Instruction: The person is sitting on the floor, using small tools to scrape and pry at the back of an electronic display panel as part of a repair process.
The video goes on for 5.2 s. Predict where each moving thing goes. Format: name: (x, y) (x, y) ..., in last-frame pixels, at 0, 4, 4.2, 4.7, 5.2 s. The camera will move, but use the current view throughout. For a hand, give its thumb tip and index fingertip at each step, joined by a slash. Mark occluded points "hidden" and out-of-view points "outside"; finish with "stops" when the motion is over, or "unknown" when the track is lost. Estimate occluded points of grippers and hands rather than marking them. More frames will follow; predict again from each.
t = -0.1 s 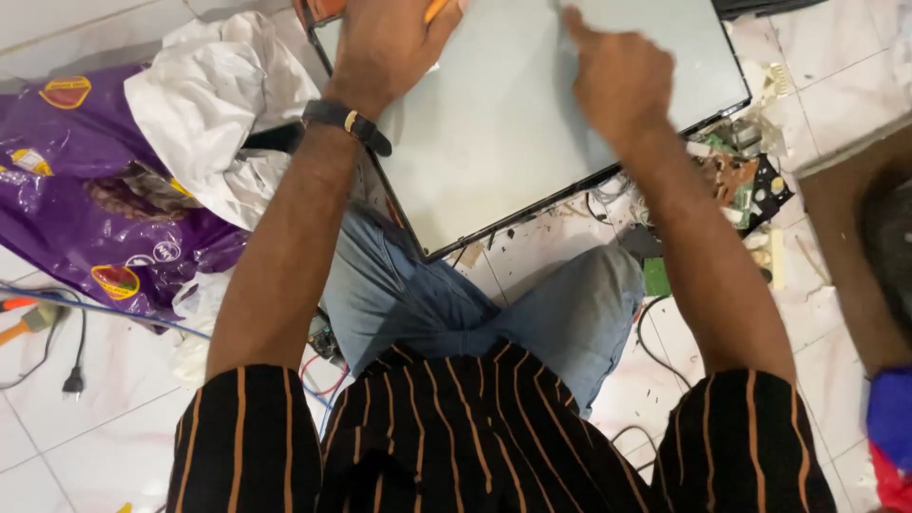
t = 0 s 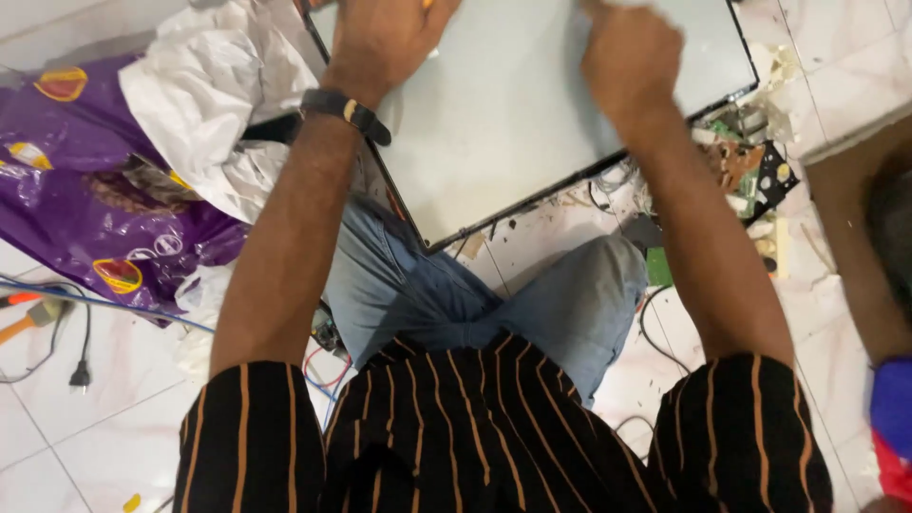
right hand: (600, 28)/(596, 16) (598, 50)/(582, 18) (623, 8)/(637, 17) outside outside

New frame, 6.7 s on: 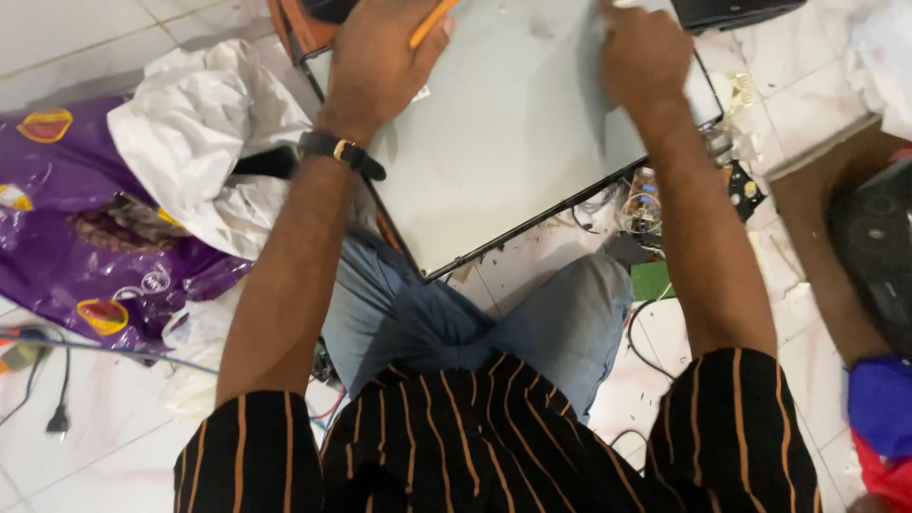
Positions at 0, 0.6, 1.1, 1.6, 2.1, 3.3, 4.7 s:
orange-handled paintbrush: (436, 17) (431, 23) (435, 15) (436, 6) (427, 7) outside (437, 5)
left hand: (445, 24)/(438, 1) (445, 22)/(434, 6) (447, 20)/outside (445, 17)/outside (448, 13)/outside (449, 15)/outside (448, 14)/outside
right hand: (620, 32)/(616, 19) (613, 36)/(610, 20) (632, 21)/(637, 19) (638, 27)/(645, 32) (633, 35)/(624, 16) (634, 28)/(627, 16) (586, 63)/(565, 21)

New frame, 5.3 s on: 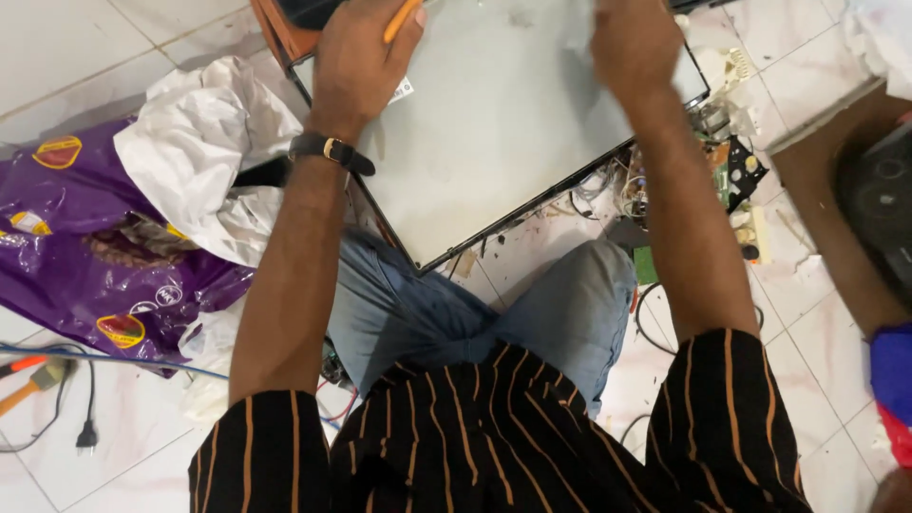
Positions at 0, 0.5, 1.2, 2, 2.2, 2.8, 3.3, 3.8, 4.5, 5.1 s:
orange-handled paintbrush: (405, 14) (410, 12) (412, 19) outside (417, 1) (408, 11) (408, 4) outside (415, 8) (422, 12)
right hand: (607, 23)/(606, 30) (611, 40)/(598, 10) (605, 38)/(593, 11) (600, 46)/(587, 6) (601, 44)/(585, 9) (596, 46)/(582, 10) (596, 37)/(587, 9) (581, 49)/(567, 17) (578, 32)/(567, 6) (593, 28)/(583, 3)

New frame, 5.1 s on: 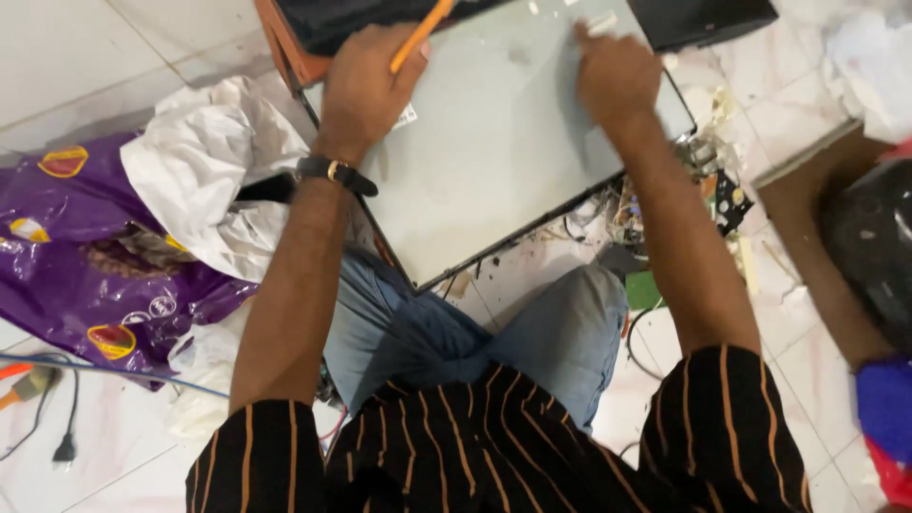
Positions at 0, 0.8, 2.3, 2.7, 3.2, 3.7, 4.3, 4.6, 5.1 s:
grey display panel with black frame: (500, 115) (495, 108) (514, 105) stops
orange-handled paintbrush: (429, 26) (414, 22) (436, 14) (504, 70) (511, 2) (555, 3) (540, 204) (512, 165) (437, 305)
left hand: (419, 45)/(416, 25) (419, 44)/(416, 25) (437, 41)/outside (500, 93)/(521, 58) (505, 23)/outside (549, 25)/(563, 4) (535, 204)/(534, 193) (506, 182)/(511, 168) (438, 290)/(435, 297)
right hand: (590, 46)/(581, 22) (610, 27)/(614, 30) (585, 46)/(582, 25) (600, 37)/(590, 23) (602, 37)/(592, 23) (610, 39)/(595, 27) (621, 30)/(593, 25) (603, 31)/(580, 29) (596, 29)/(581, 57)

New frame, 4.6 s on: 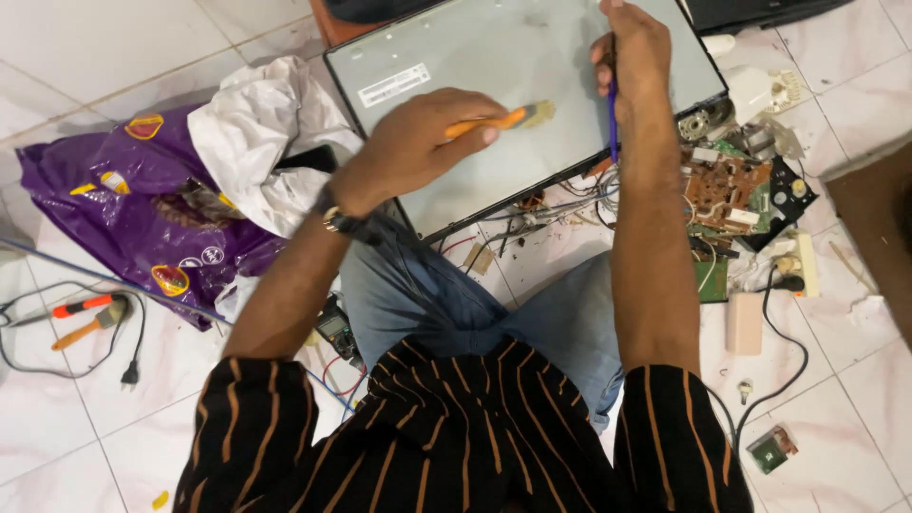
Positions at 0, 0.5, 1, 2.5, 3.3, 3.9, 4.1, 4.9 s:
grey display panel with black frame: (523, 77) (523, 77) (523, 77) (499, 77) stops
orange-handled paintbrush: (499, 121) (417, 251) (409, 234) (328, 102) (333, 101) (326, 102) stops
purple-handled screwdriver: (613, 97) (611, 91) (608, 97) hidden hidden hidden hidden (540, 128)
left hand: (490, 135)/(501, 126) (416, 233)/(420, 247) (392, 202)/(409, 219) (349, 84)/(331, 62) stops
right hand: (618, 0)/(600, 3) outside/(596, 28) (606, 5)/(585, 7) (526, 50)/(503, 20) (468, 61)/(443, 24) (449, 71)/(423, 34) (438, 81)/(414, 47) (449, 79)/(411, 45)

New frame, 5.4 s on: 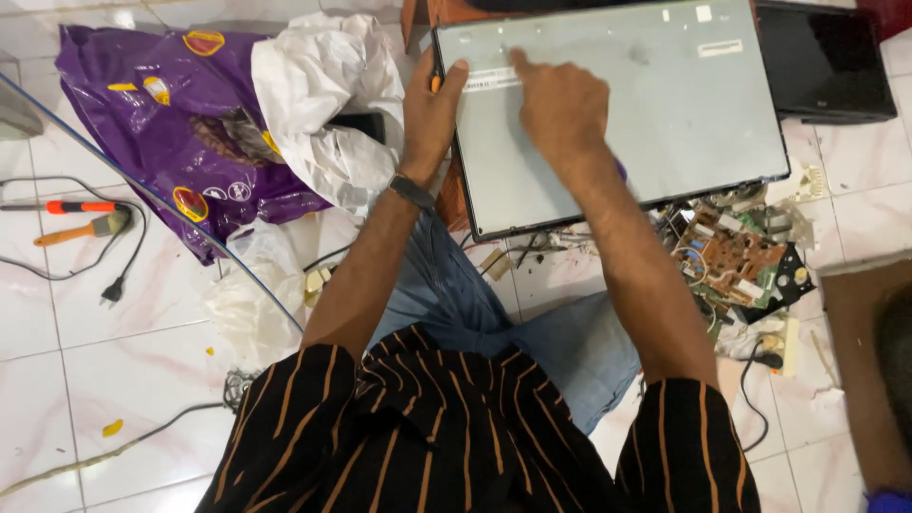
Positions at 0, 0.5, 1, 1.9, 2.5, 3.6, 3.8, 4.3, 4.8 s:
purple-handled screwdriver: (620, 168) hidden hidden hidden hidden hidden hidden hidden (638, 238)
right hand: (540, 98)/(512, 56) (539, 104)/(519, 73) (580, 92)/(570, 50) (582, 98)/(572, 60) (557, 164)/(545, 125) (558, 152)/(548, 113) stops

